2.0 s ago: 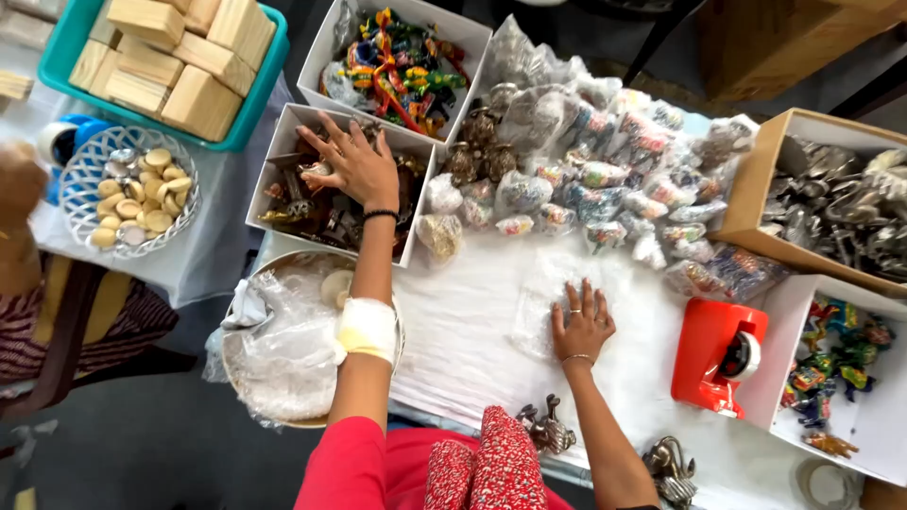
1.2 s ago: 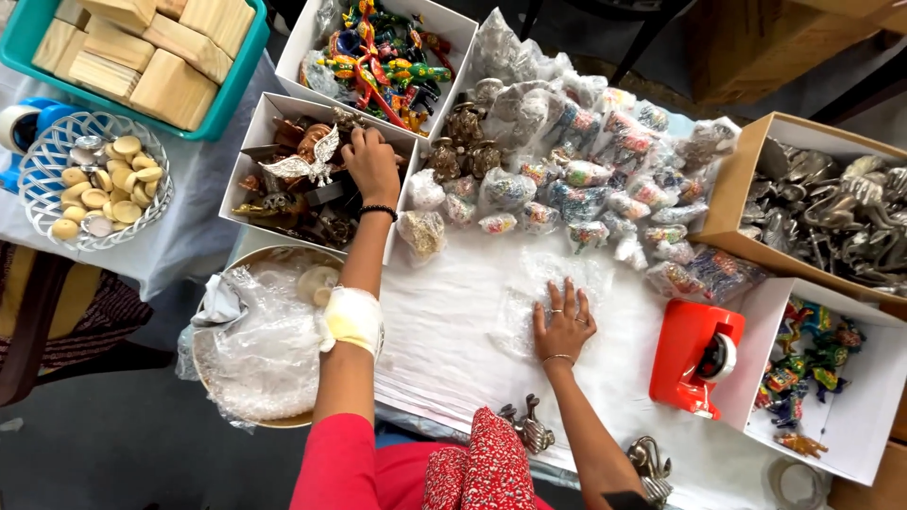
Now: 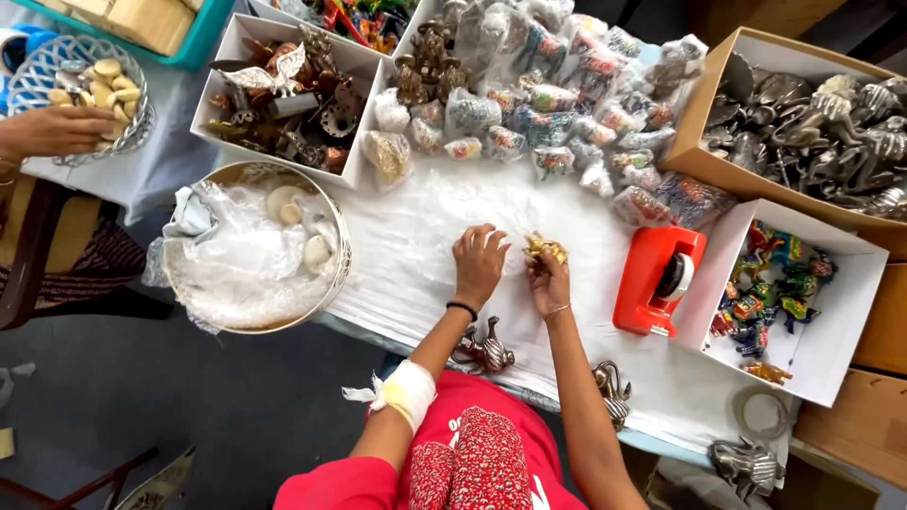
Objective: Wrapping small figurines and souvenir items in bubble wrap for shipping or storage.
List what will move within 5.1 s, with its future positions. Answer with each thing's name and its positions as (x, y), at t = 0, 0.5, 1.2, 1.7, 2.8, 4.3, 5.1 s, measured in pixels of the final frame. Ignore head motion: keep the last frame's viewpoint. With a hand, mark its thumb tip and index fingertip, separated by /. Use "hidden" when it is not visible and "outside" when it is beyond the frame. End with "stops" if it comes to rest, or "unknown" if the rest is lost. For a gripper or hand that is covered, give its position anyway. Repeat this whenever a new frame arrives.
small gold figurine: (544, 251) (480, 225) (466, 235) (508, 228) (478, 237) (513, 240) (506, 256)
clear bubble wrap sheet: (461, 227) (458, 232) (470, 223) (509, 222) (491, 217) (516, 228) (514, 231)
left hand: (511, 250)/(507, 236) (509, 277)/(495, 241) (464, 248)/(455, 238) (479, 241)/(505, 225) (468, 300)/(492, 281) (509, 245)/(503, 220) (462, 280)/(467, 252)
right hand: (547, 248)/(547, 240) (475, 247)/(476, 232) (510, 248)/(518, 221) (514, 290)/(522, 294) (485, 246)/(482, 206) (545, 292)/(546, 284) (549, 294)/(550, 293)

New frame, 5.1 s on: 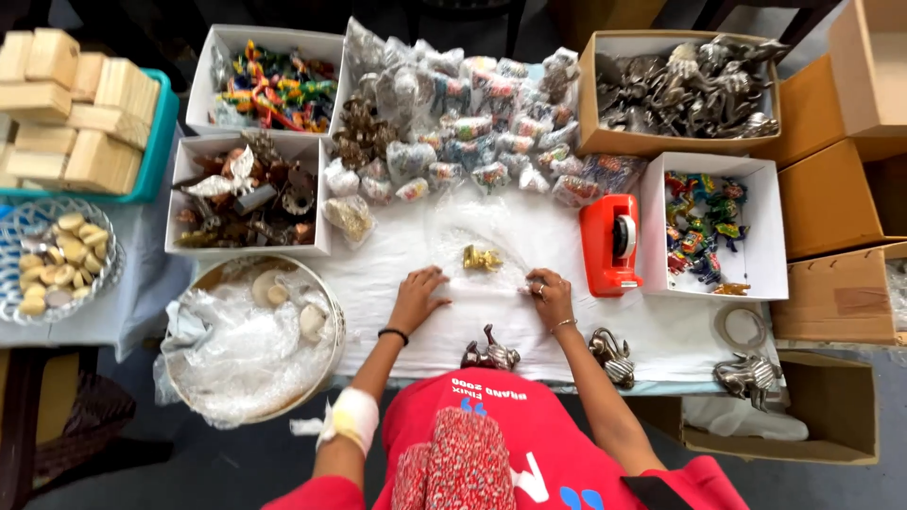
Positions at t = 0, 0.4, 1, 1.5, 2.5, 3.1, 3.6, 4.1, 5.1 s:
small gold figurine: (482, 259) (482, 259) (477, 281) (481, 277) (472, 283) (470, 290) (472, 292) (475, 294) (480, 279)
clear bubble wrap sheet: (482, 248) (487, 262) (484, 279) (485, 278) (472, 279) (473, 284) (487, 289) (478, 291) (496, 280)
left hand: (452, 304)/(447, 279) (447, 303)/(451, 296) (440, 268)/(442, 270) (441, 284)/(437, 282) (461, 274)/(442, 234) (484, 274)/(481, 262) (482, 305)/(486, 299) (463, 325)/(468, 311) (479, 286)/(479, 270)
right hand: (531, 292)/(531, 290) (531, 295)/(535, 294) (528, 257)/(529, 265) (526, 258)/(530, 267) (473, 306)/(463, 282) (478, 304)/(473, 294) (499, 304)/(484, 284) (507, 300)/(492, 298) (499, 302)/(503, 295)

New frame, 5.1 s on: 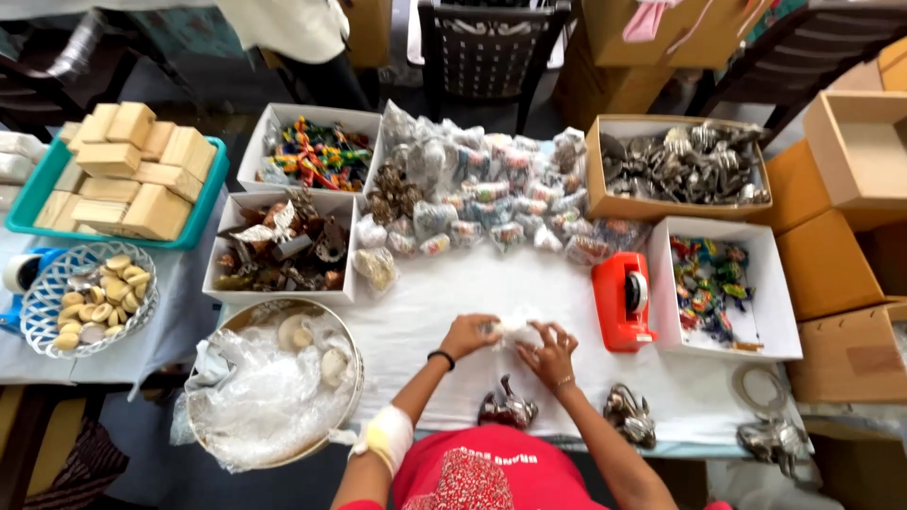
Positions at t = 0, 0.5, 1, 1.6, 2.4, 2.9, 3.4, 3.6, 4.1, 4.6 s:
small gold figurine: (501, 327) (502, 320) (513, 316) (511, 313) hidden hidden hidden hidden hidden (539, 346)
clear bubble wrap sheet: (514, 330) (504, 319) (520, 311) (517, 308) (509, 320) (505, 327) (505, 325) (500, 314) (532, 335) (548, 333)
strip of clear tape: hidden hidden hidden (643, 327) (647, 352) (575, 344) (510, 337) hidden hidden hidden
left hand: (498, 336)/(498, 320) (489, 314)/(493, 308) (494, 326)/(502, 322) (501, 326)/(500, 322) (497, 328)/(511, 325) (493, 344)/(518, 336) (491, 335)/(522, 325) (492, 322)/(516, 305) (506, 361)/(524, 357) (535, 350)/(552, 334)
right hand: (517, 352)/(521, 346) (521, 337)/(521, 332) (623, 331)/(620, 329) (652, 347)/(646, 349) (643, 349)/(653, 356) (595, 358)/(598, 362) (503, 335)/(508, 348) (501, 326)/(513, 353) (542, 316)/(532, 313) (549, 319)/(542, 312)

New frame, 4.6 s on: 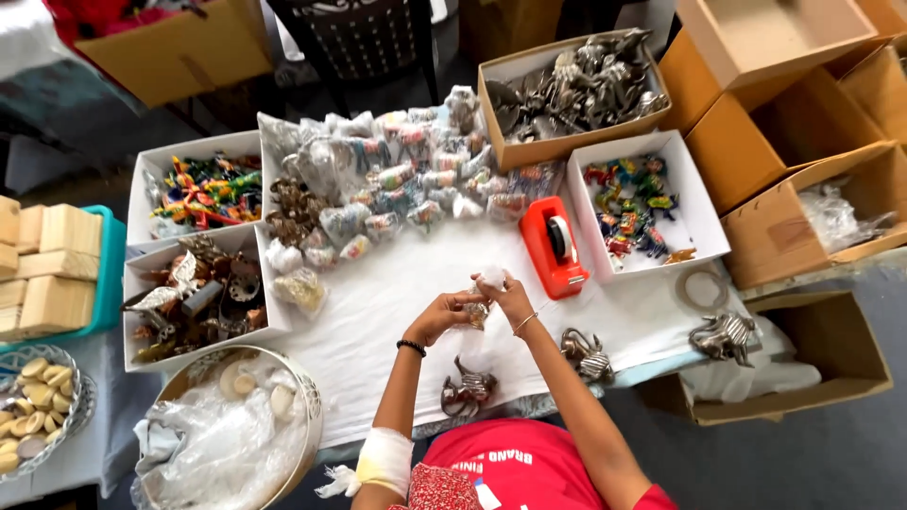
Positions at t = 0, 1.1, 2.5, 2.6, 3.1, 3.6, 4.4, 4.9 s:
small gold figurine: (478, 313) (471, 302) (467, 293) (470, 292) (476, 291) (481, 290) (490, 262) (479, 279)
clear bubble wrap sheet: (483, 297) (469, 295) (464, 289) (467, 288) (466, 275) (481, 287) (484, 265) (476, 283)
strip of clear tape: hidden (579, 276) (590, 311) hidden hidden hidden hidden hidden
left hand: (474, 318)/(488, 297) (471, 287)/(471, 272) (467, 284)/(459, 263) (471, 285)/(463, 263) (467, 288)/(461, 258) (466, 272)/(470, 260) (436, 292)/(445, 290) (484, 303)/(478, 296)
right hand: (479, 284)/(473, 278) (592, 269)/(584, 272) (594, 309)/(598, 312) (564, 310)/(564, 312) (472, 285)/(492, 307) (487, 276)/(485, 277) (499, 251)/(496, 252) (487, 261)/(485, 263)

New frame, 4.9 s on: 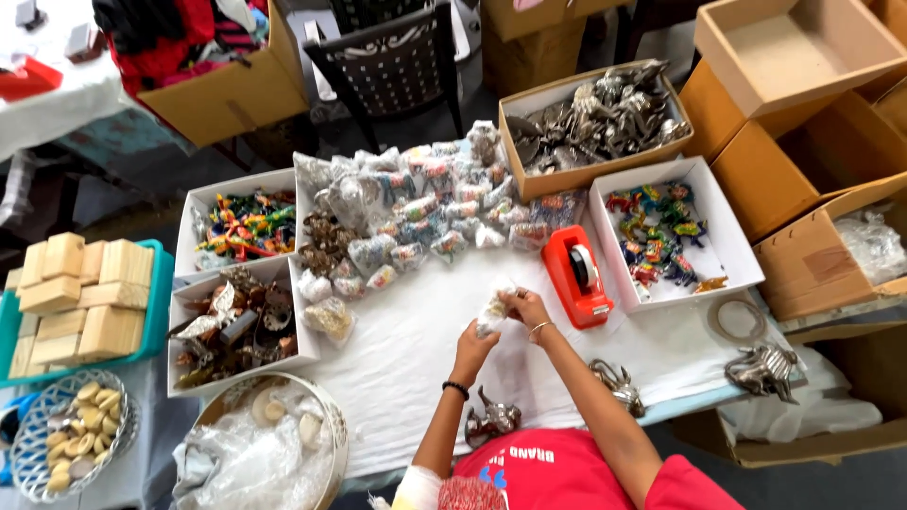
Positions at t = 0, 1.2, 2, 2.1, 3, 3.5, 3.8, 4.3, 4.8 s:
clear bubble wrap sheet: (492, 312) (484, 310) (491, 302) (492, 304) (504, 296) (503, 295) (502, 291) (499, 288) (497, 284)
left hand: (499, 332)/(494, 325) (476, 330)/(480, 328) (491, 332)/(502, 326) (492, 332)/(504, 329) (493, 282)/(498, 281) (491, 292)/(500, 284) (493, 296)/(499, 284) (494, 306)/(498, 286) (492, 306)/(499, 303)

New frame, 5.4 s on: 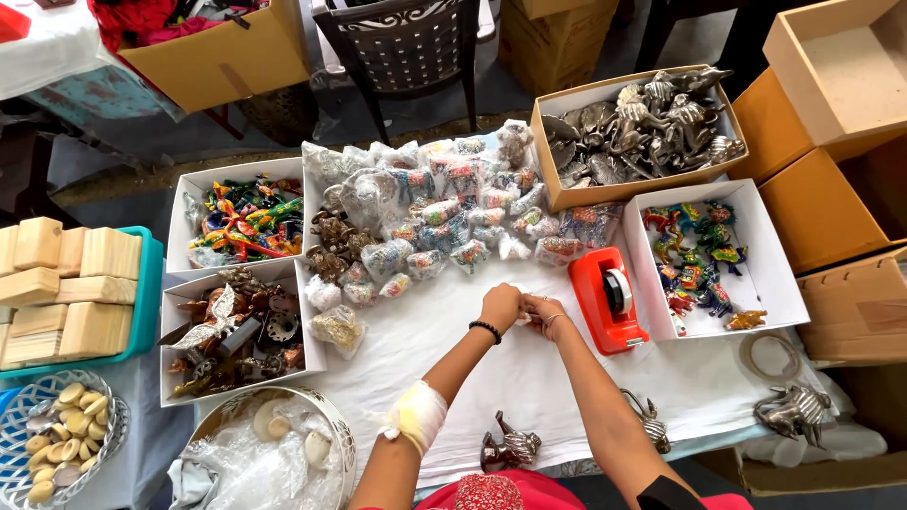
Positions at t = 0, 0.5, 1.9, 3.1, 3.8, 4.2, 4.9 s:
clear bubble wrap sheet: (523, 313) (519, 314) (506, 298) (504, 303) (501, 300) (503, 305) (469, 300)
strip of clear tape: hidden hidden (623, 334) (530, 334) hidden hidden hidden
left hand: (521, 312)/(519, 307) (522, 320)/(498, 262) (519, 311)/(499, 294) (517, 309)/(496, 297) (502, 308)/(489, 285) (500, 315)/(489, 291) (469, 311)/(461, 297)
right hand: (520, 296)/(524, 302) (519, 298)/(523, 304) (628, 342)/(622, 348) (537, 340)/(532, 341) (507, 310)/(515, 288) (513, 279)/(514, 276) (509, 291)/(501, 296)

